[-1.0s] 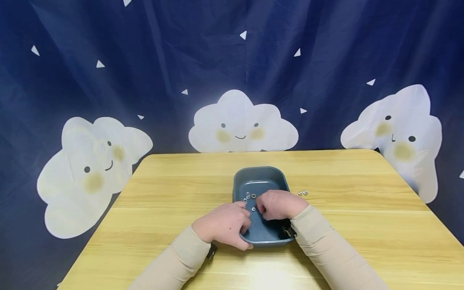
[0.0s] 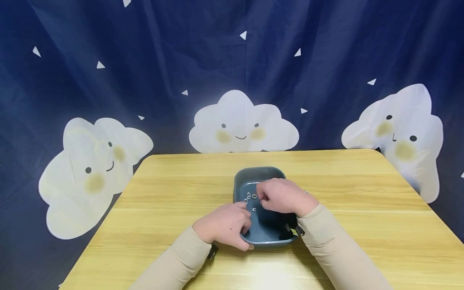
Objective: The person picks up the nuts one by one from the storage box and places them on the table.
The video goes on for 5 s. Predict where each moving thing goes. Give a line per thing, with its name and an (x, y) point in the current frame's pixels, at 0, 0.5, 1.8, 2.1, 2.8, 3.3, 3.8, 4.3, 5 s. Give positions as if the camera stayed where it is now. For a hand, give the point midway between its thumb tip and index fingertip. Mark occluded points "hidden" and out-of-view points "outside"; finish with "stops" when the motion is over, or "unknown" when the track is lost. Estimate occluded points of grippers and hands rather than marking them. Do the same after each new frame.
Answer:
small silver hex nut: (262, 200) (269, 192) (297, 184) (304, 186) (308, 190) stops
right hand: (263, 202) (271, 194) (298, 185) (304, 185) (311, 191) (312, 192) (312, 193) (310, 190) (303, 182)

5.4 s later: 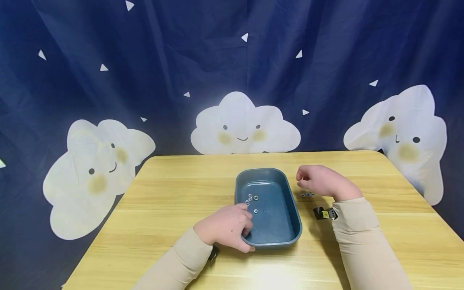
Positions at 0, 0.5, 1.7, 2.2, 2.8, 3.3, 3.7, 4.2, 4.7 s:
small silver hex nut: (255, 211) (255, 211) (255, 211) (255, 211) (255, 211) (260, 215) (262, 217) (264, 217) (263, 214)
right hand: (299, 184) (285, 188) (259, 200) (257, 205) (257, 213) (262, 217) (264, 218) stops

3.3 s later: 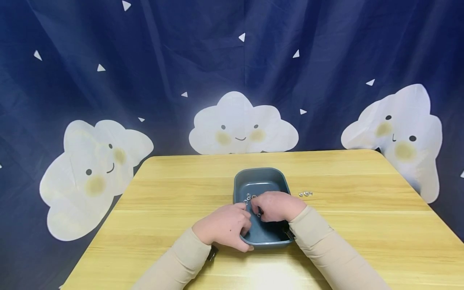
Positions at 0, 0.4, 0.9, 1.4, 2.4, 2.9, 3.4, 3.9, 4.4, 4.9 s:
small silver hex nut: (258, 214) (260, 216) (262, 217) (262, 213) (264, 200) (277, 191) (289, 187) (300, 186) (308, 186) (312, 192)
right hand: (260, 216) (262, 218) (265, 219) (264, 216) (267, 201) (279, 192) (291, 187) (302, 185) (310, 187) (316, 192)

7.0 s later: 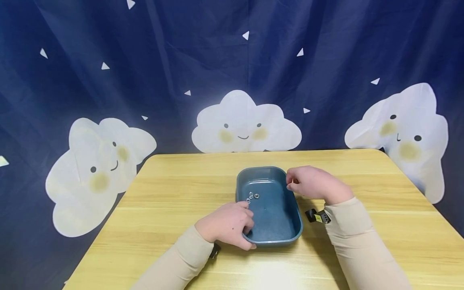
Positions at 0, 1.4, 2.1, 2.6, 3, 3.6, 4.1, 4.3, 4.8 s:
large metal hex nut: (257, 196) (257, 196) (257, 196) (259, 200) (260, 204) (260, 205) (261, 204) (261, 203) (266, 199)
right hand: (289, 187) (259, 197) (256, 198) (259, 205) (262, 208) (263, 208) (263, 206) (263, 205) (268, 201)

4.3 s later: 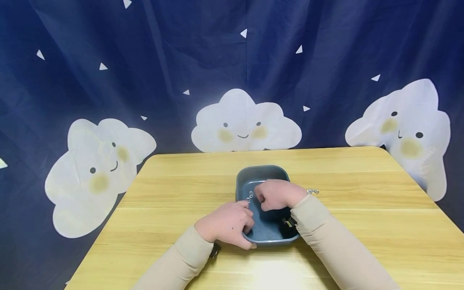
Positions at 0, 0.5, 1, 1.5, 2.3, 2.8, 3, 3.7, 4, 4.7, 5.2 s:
large metal hex nut: (261, 202) (265, 199) (272, 191) (288, 186) (301, 184) (301, 186) stops
right hand: (263, 205) (268, 200) (275, 193) (290, 186) (303, 185) (303, 187) (303, 187) (301, 185) (296, 181) (284, 185) (270, 191)

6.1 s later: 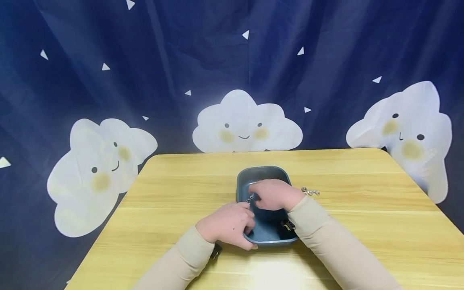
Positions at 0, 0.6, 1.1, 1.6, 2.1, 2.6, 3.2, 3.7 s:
small silver hex nut: (249, 201) (249, 201) (252, 205) (255, 211) (256, 210) (258, 201) (275, 189) (291, 183)
right hand: (253, 200) (252, 206) (255, 210) (256, 212) (256, 212) (259, 203) (276, 189) (293, 184)

